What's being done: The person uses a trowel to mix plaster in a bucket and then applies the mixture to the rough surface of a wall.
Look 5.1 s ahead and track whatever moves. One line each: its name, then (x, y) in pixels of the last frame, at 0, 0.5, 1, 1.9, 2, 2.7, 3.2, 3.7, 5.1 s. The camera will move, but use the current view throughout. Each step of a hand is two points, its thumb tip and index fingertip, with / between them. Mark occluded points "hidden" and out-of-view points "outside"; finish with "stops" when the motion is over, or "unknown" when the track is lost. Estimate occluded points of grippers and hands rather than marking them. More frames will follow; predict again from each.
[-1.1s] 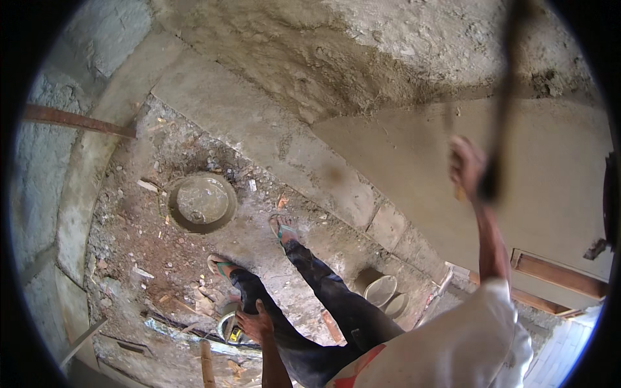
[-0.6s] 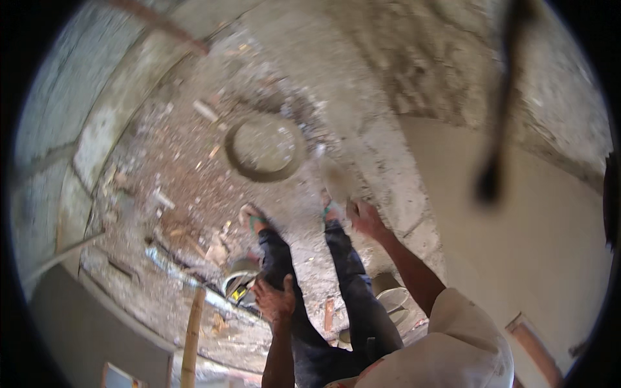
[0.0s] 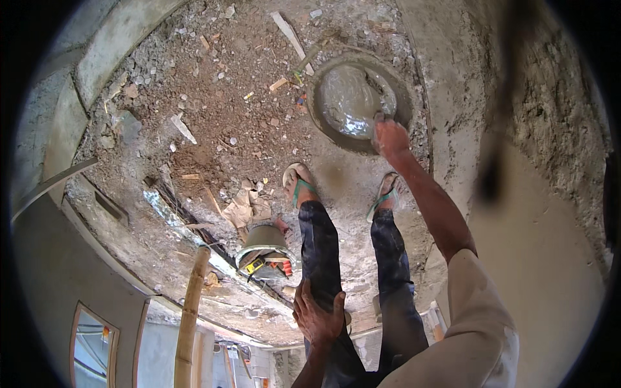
metal trowel with wooden handle: (373, 100) (350, 104) (362, 114) (516, 278) (476, 274) (443, 135) (407, 87) (397, 104) (408, 116)
round plaster bucket: (359, 101) (359, 101) (359, 101) (359, 101) (359, 101) (359, 101) (381, 104) (397, 113) (376, 99)
left hand: (345, 294)/(306, 282) (339, 294)/(300, 280) (344, 291)/(305, 279) (355, 279)/(315, 270) (352, 280)/(312, 268) (305, 102)/(288, 101) (341, 71)/(335, 73) (374, 74)/(369, 72) (334, 65)/(337, 62)
right hand: (375, 134)/(378, 130) (356, 134)/(360, 126) (376, 151)/(384, 142) (513, 295)/(505, 296) (471, 293)/(466, 294) (452, 168)/(456, 163) (417, 102)/(420, 105) (408, 120)/(411, 118) (423, 142)/(427, 129)

